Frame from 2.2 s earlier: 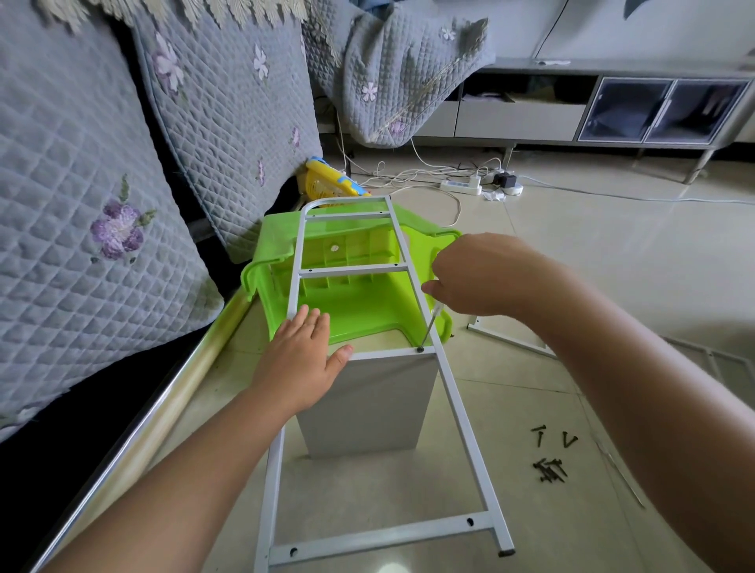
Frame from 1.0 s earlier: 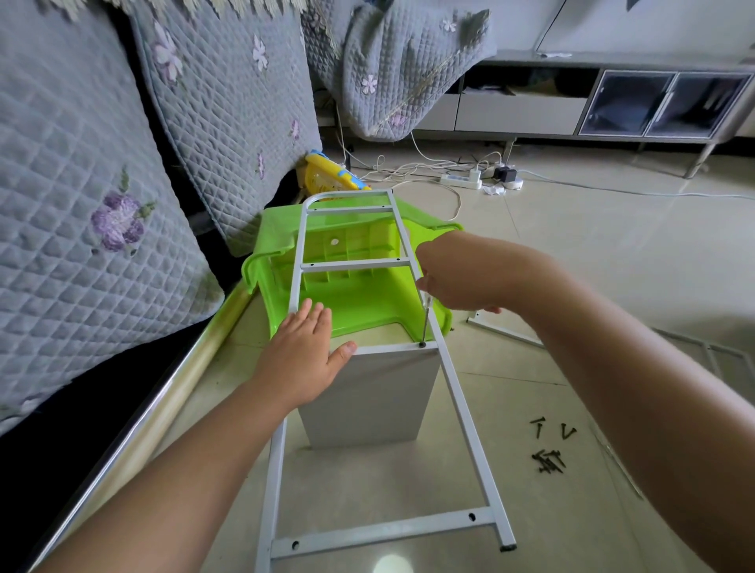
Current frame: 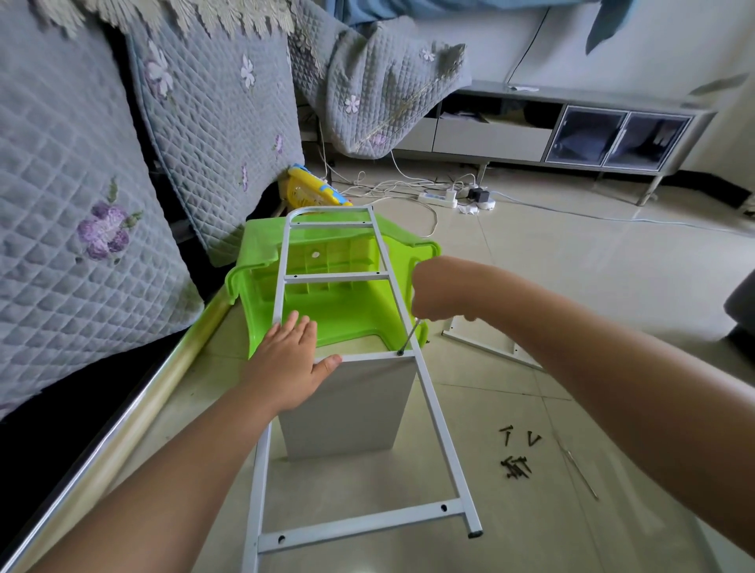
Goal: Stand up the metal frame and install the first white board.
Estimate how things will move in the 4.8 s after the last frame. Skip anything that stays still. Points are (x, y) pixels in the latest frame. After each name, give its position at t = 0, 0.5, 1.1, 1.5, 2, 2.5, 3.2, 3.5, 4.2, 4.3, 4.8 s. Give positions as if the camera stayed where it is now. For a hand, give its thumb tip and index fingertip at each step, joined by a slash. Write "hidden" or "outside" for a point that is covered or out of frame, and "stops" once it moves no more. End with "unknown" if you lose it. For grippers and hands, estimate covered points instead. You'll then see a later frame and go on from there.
white metal ladder frame: (350, 357) (349, 357) (349, 357) (340, 355) (336, 366) (331, 369) (331, 371) (345, 356) (342, 364) stops
clear-handled screwdriver: (415, 324) (407, 326) (419, 317) (478, 360) (473, 479) stops
black screw: hidden hidden hidden hidden hidden hidden (502, 443) (481, 381) (372, 316) (370, 322) (355, 343)
left hand: (338, 351)/(312, 311) (337, 351)/(312, 312) (337, 353)/(313, 312) (424, 333)/(404, 291) (459, 335)/(438, 304) (455, 338)/(434, 304) (455, 335)/(438, 305) (434, 351)/(428, 307) (345, 363)/(346, 355) (338, 359)/(340, 351) (294, 365)/(290, 356)
right hand: (425, 297)/(440, 306) (405, 302)/(424, 308) (423, 303)/(429, 307) (495, 360)/(487, 354) (493, 494)/(481, 470) (516, 463)/(517, 465) (506, 447)/(502, 440) (486, 375)/(482, 375) (379, 309)/(373, 308) (376, 314)/(371, 314) (358, 334)/(357, 330)

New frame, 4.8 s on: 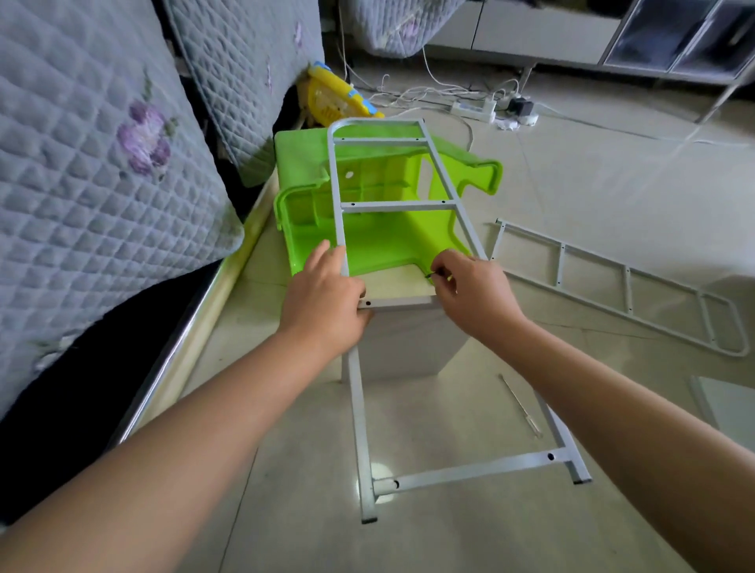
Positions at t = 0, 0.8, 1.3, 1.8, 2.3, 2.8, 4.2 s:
clear-handled screwdriver: (520, 405) (520, 405) (520, 405) hidden hidden hidden (531, 384)
black screw: (431, 275) (413, 284) (398, 275) (365, 297) (365, 302) (365, 303) (355, 304)
left hand: (369, 298)/(359, 287) (375, 308)/(354, 248) (351, 299)/(340, 258) (348, 303)/(340, 259) (345, 303)/(342, 260) (341, 304)/(339, 262) (509, 295)/(505, 255)
right hand: (436, 266)/(430, 261) (421, 269)/(413, 269) (404, 258)/(387, 252) (373, 304)/(363, 301) (382, 312)/(378, 315) (360, 289)/(355, 292) (547, 407)/(542, 404)

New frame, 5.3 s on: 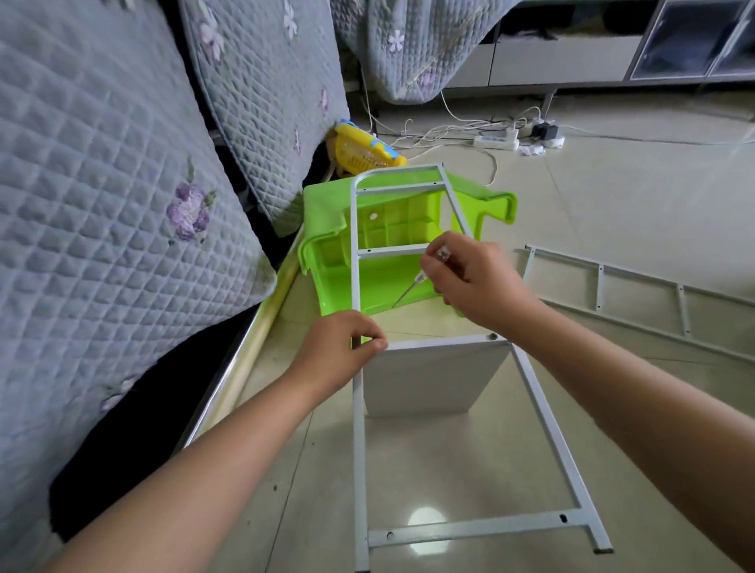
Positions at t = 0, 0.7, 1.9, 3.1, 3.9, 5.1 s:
clear-handled screwdriver: (421, 276) (402, 298) (396, 299) (388, 301) (387, 300) (377, 298)
left hand: (384, 337)/(386, 340) (367, 344)/(361, 302) (364, 347)/(359, 304) (366, 352)/(361, 309) stops
right hand: (418, 254)/(416, 262) (396, 278)/(403, 287) (385, 283)/(397, 290) (376, 275)/(377, 273) (381, 273)/(381, 272) (354, 259)/(366, 256)

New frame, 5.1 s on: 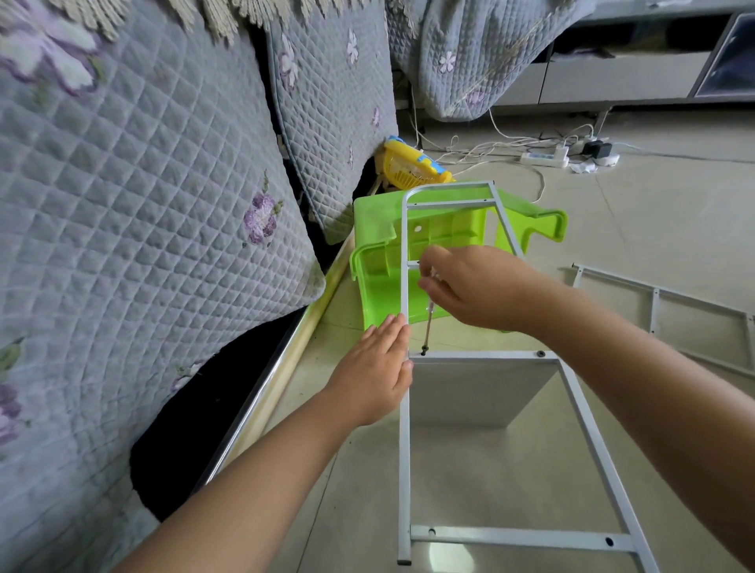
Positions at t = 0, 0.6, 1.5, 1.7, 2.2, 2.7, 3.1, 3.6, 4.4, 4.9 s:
clear-handled screwdriver: (431, 305) (437, 308) (434, 314) (438, 310) (446, 318) (443, 324) (437, 323) (430, 328) (429, 331) (427, 338)
right hand: (412, 268)/(421, 266) (413, 288)/(458, 291) (418, 281)/(437, 288) (418, 288)/(448, 300) (445, 296)/(442, 290) (422, 293)/(443, 290) (422, 292)/(439, 290) (419, 311)/(422, 304) (409, 300)/(427, 296) (426, 314)/(438, 318)

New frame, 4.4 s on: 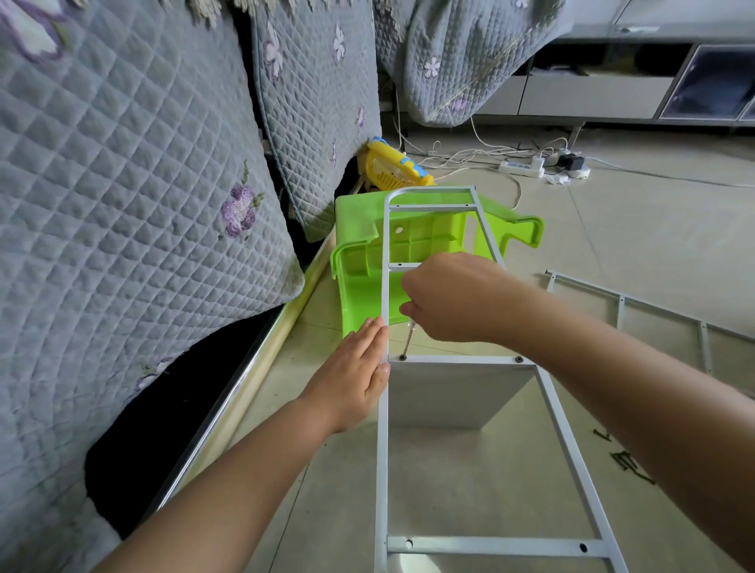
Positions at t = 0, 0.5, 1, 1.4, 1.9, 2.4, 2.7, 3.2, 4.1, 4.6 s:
white metal ladder frame: (458, 359) (456, 358) (456, 363) (456, 362) (455, 362) (455, 360) (459, 356) (436, 345) (442, 335) (436, 331)
clear-handled screwdriver: (412, 328) (411, 335) (409, 334) (415, 336) (403, 339) (439, 323) (579, 291) (593, 432) (597, 473) (597, 473)
left hand: (387, 365)/(385, 316) (388, 362)/(386, 314) (378, 368)/(386, 313) (394, 362)/(383, 323) (393, 350)/(381, 324) (377, 366)/(380, 318) (465, 335)/(452, 296) (565, 314)/(545, 290) (517, 305)/(494, 288) (509, 281)/(497, 273)
right hand: (392, 296)/(410, 293) (409, 310)/(420, 315) (420, 306)/(439, 323) (424, 302)/(439, 314) (403, 314)/(418, 320) (461, 303)/(480, 320) (609, 294)/(593, 306) (616, 440)/(603, 441) (529, 453)/(531, 416) (497, 412)/(496, 415)

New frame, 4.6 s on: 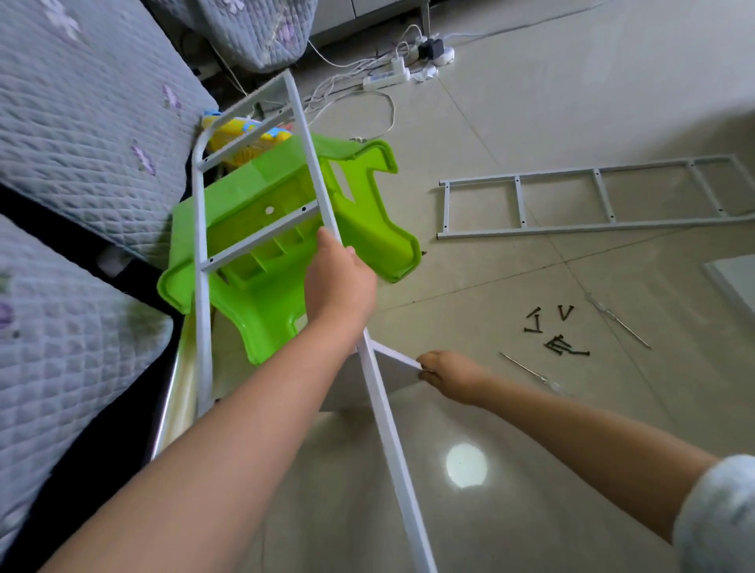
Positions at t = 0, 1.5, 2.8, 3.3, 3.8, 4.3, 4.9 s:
white metal ladder frame: (277, 343) (414, 438) (381, 378) stops
white shelf board: (360, 378) (563, 474) (372, 387) (365, 373) (386, 358) stops
left hand: (339, 243)/(329, 237) (353, 370)/(348, 415) (219, 402)/(228, 408) (289, 349)/(283, 331) (336, 307)/(346, 282) (509, 248)/(497, 245) (506, 330)/(478, 302)
right hand: (416, 367)/(420, 366) (675, 353)/(661, 344) (278, 405)/(255, 406) (375, 326)/(350, 280) (450, 298)/(415, 263) (611, 280)/(601, 270) (614, 273)/(609, 272)

